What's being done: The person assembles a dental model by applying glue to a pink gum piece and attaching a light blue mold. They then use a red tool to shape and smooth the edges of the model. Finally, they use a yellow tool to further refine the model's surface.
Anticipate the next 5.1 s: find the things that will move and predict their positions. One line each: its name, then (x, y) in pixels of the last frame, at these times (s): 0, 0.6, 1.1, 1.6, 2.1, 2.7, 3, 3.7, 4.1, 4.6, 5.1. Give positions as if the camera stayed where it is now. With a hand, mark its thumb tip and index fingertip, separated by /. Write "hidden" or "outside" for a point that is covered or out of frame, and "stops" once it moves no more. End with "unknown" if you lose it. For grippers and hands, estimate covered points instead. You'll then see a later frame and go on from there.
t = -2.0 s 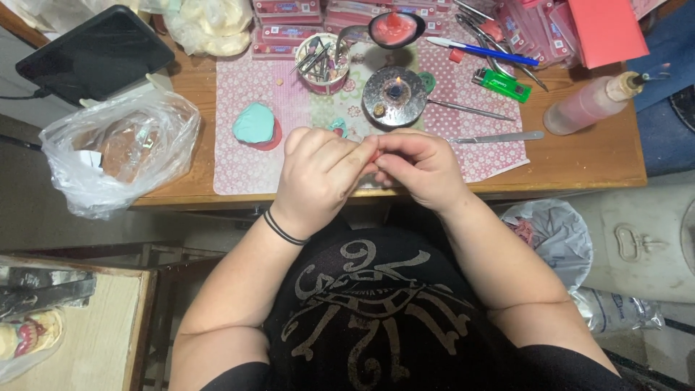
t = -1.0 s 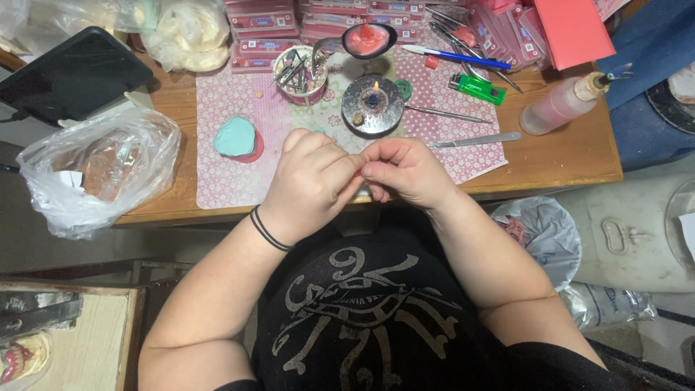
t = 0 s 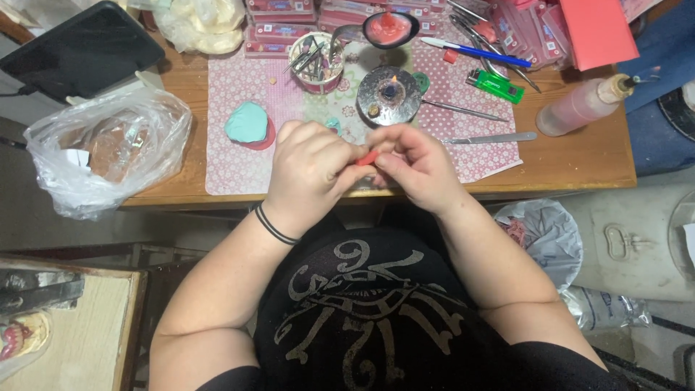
red wax piece: (368, 159) (370, 161) (369, 161) (403, 82) (346, 160) (345, 159) (345, 159) (339, 161) (343, 158) (347, 156) (354, 140)
light blue horseshoe-shaped lower dental model: (335, 125) (335, 125) (335, 125) (335, 125) (308, 150) (312, 138) (312, 137) (311, 137) (316, 139) (332, 149) (346, 136)
left hand: (376, 164)/(361, 153) (379, 166)/(367, 157) (378, 165)/(366, 152) (325, 160)/(304, 148) (336, 176)/(323, 144) (341, 163)/(336, 155) (341, 163)/(336, 156) (339, 160)/(333, 156) (338, 162)/(332, 154) (335, 176)/(318, 93) (355, 166)/(312, 98)
right hand: (376, 158)/(368, 138) (377, 159)/(372, 152) (373, 158)/(369, 153) (409, 86)/(414, 70) (355, 160)/(350, 148) (351, 168)/(346, 156) (350, 164)/(348, 157) (349, 156)/(349, 157) (351, 167)/(348, 152) (364, 165)/(364, 141) (454, 137)/(463, 122)

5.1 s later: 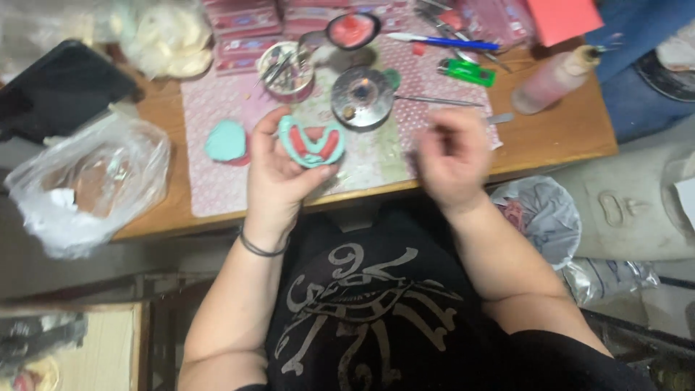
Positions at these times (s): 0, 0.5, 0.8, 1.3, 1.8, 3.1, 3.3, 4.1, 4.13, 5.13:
red wax piece: (330, 144) (327, 119) (316, 112) (319, 116) (323, 119) (315, 116) (316, 112) (312, 113) (312, 113) (312, 123)
light blue horseshoe-shaped lower dental model: (312, 144) (289, 132) (271, 132) (276, 139) (288, 137) (267, 147) (272, 145) (266, 144) (266, 144) (255, 151)
torch bottle with pink liquid: (554, 80) (553, 82) (521, 96) (385, 151) (363, 158) (354, 166) (340, 164) (348, 163) (347, 162) (483, 101)
left hand: (334, 170)/(283, 109) (326, 155)/(278, 93) (319, 148)/(267, 99) (319, 154)/(269, 102) (318, 155)/(281, 101) (329, 147)/(253, 107) (321, 153)/(260, 116) (323, 149)/(258, 115) (324, 149)/(258, 114) (323, 153)/(263, 113)
right hand: (426, 129)/(432, 114) (531, 92)/(575, 67) (492, 111)/(545, 80) (366, 178)/(396, 124) (349, 184)/(378, 136) (342, 193)/(376, 138) (325, 188)/(357, 138) (336, 179)/(365, 140) (335, 179)/(364, 139) (461, 119)/(507, 80)

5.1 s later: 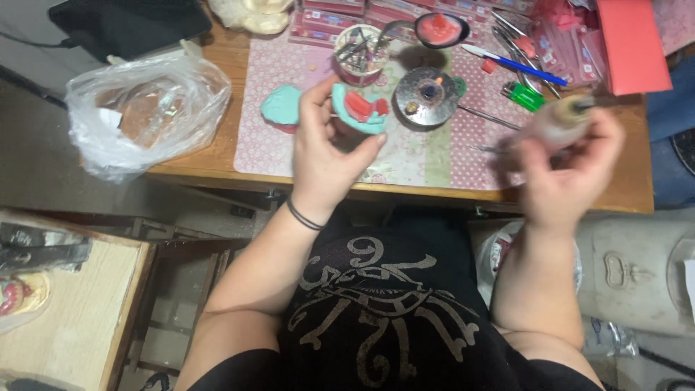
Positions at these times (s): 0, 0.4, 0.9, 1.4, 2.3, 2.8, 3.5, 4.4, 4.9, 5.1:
red wax piece: (381, 106) (362, 100) (219, 88) (206, 110) (257, 113) (245, 112) (161, 104) hidden hidden hidden
light blue horseshoe-shaped lower dental model: (358, 110) (339, 100) (189, 94) (178, 115) (234, 114) (221, 113) (127, 101) (286, 109) (279, 109) (279, 110)
light blue upper dental model with red wax rim: (282, 108) (282, 108) (282, 108) (274, 107) (503, 144) (480, 146) stops
torch bottle with pink liquid: (556, 127) (627, 134) (596, 139) stops
left hand: (385, 138)/(340, 83) (360, 132)/(316, 68) (226, 116)/(146, 56) (216, 138)/(141, 82) (262, 140)/(205, 82) (248, 138)/(191, 82) (178, 136)/(81, 61) (265, 132)/(298, 69) (249, 129)/(275, 113) (250, 125)/(277, 116)
right hand: (525, 140)/(585, 113) (612, 140)/(651, 123) (476, 163)/(483, 161) (273, 129)/(266, 96) (513, 130)/(510, 129) (482, 126)/(506, 111) (233, 265)/(198, 250) (321, 117)/(307, 97) (307, 122)/(286, 104) (311, 125)/(290, 107)

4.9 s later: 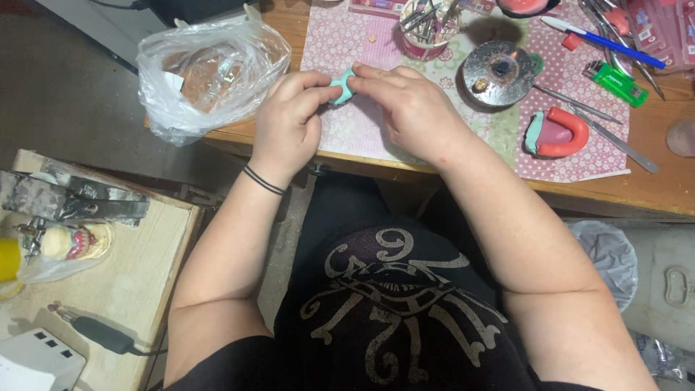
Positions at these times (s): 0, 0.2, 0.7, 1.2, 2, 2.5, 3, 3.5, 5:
red wax piece: hidden hidden hidden hidden hidden (353, 97) (381, 126) (419, 127) (519, 240)
light blue horseshoe-shaped lower dental model: (341, 87) (341, 88) (341, 89) (344, 90) (362, 84) (347, 76) (382, 105) (420, 108) (525, 220)
wooden drawer: hidden hidden hidden hidden hidden hidden hidden (555, 199) (559, 234)
left hand: (309, 106)/(338, 91) (311, 102)/(339, 94) (317, 103)/(340, 96) (313, 106)/(340, 98) (363, 95)/(357, 70) (341, 71)/(339, 49) (350, 83)/(380, 69) (419, 137)/(420, 68) (510, 260)/(542, 179)
right hand: (368, 102)/(350, 82) (371, 105)/(352, 85) (365, 108)/(354, 89) (362, 107)/(354, 89) (395, 89)/(390, 50) (403, 86)/(400, 56) (428, 88)/(417, 69) (562, 216)/(560, 209) (542, 274)/(551, 248)

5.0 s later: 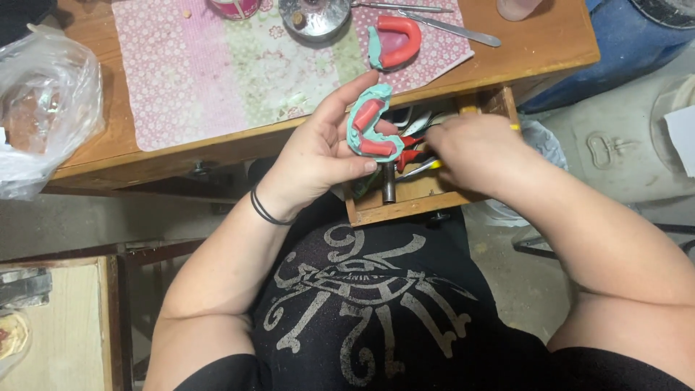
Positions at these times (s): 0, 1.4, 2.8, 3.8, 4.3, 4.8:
red wax piece: (377, 147) (517, 150) (583, 164) (587, 156) (582, 161) (580, 160)
light blue horseshoe-shaped lower dental model: (372, 125) (524, 132) (596, 152) (599, 144) (595, 150) (592, 149)
yellow-handled knife: (432, 165) (594, 108) (624, 142) (643, 139) (631, 142) (620, 145)
left hand: (374, 168)/(372, 79) (510, 169)/(549, 95) (580, 184)/(636, 123) (583, 178)/(637, 115) (576, 180)/(633, 123) (576, 181)/(632, 123)
right hand: (443, 177)/(443, 150) (595, 110)/(581, 110) (605, 155)/(638, 161) (621, 144)/(654, 151) (615, 153)/(645, 155) (604, 153)/(634, 160)

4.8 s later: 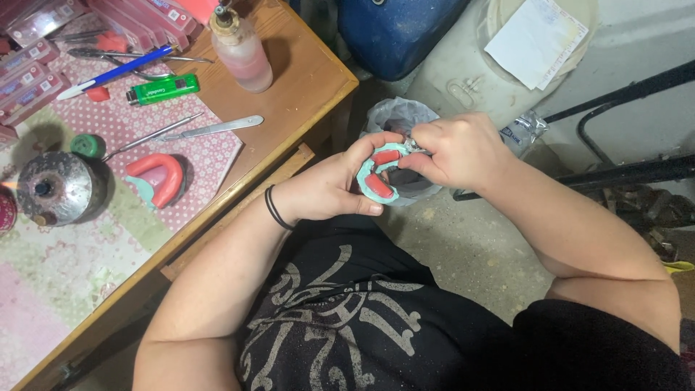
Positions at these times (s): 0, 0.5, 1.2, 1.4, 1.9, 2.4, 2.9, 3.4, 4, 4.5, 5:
red wax piece: (378, 186) (381, 185) (356, 177) (318, 186) (117, 278) (43, 315) outside outside outside hidden hidden
light blue horseshoe-shaped lower dental model: (381, 172) (385, 171) (355, 158) (312, 166) (94, 267) (23, 310) outside outside outside outside outside
wooden drawer: (239, 212) (239, 212) (239, 212) (239, 212) (271, 171) (280, 200) (280, 200) hidden hidden hidden hidden
yellow-handled knife: (412, 144) (410, 147) (438, 178) (415, 170) (275, 209) (294, 234) (230, 261) hidden hidden hidden hidden
left hand: (384, 206)/(399, 132) (388, 202)/(400, 132) (368, 202)/(364, 116) (332, 210)/(309, 115) (153, 285)/(58, 234) (73, 325)/outside outside outside outside outside outside
right hand: (399, 163)/(433, 149) (398, 157)/(430, 157) (440, 192)/(441, 183) (426, 171)/(424, 172) (268, 221)/(247, 210) (291, 260)/(284, 233) (263, 280)/(214, 227) (167, 269)/(146, 204) outside outside outside

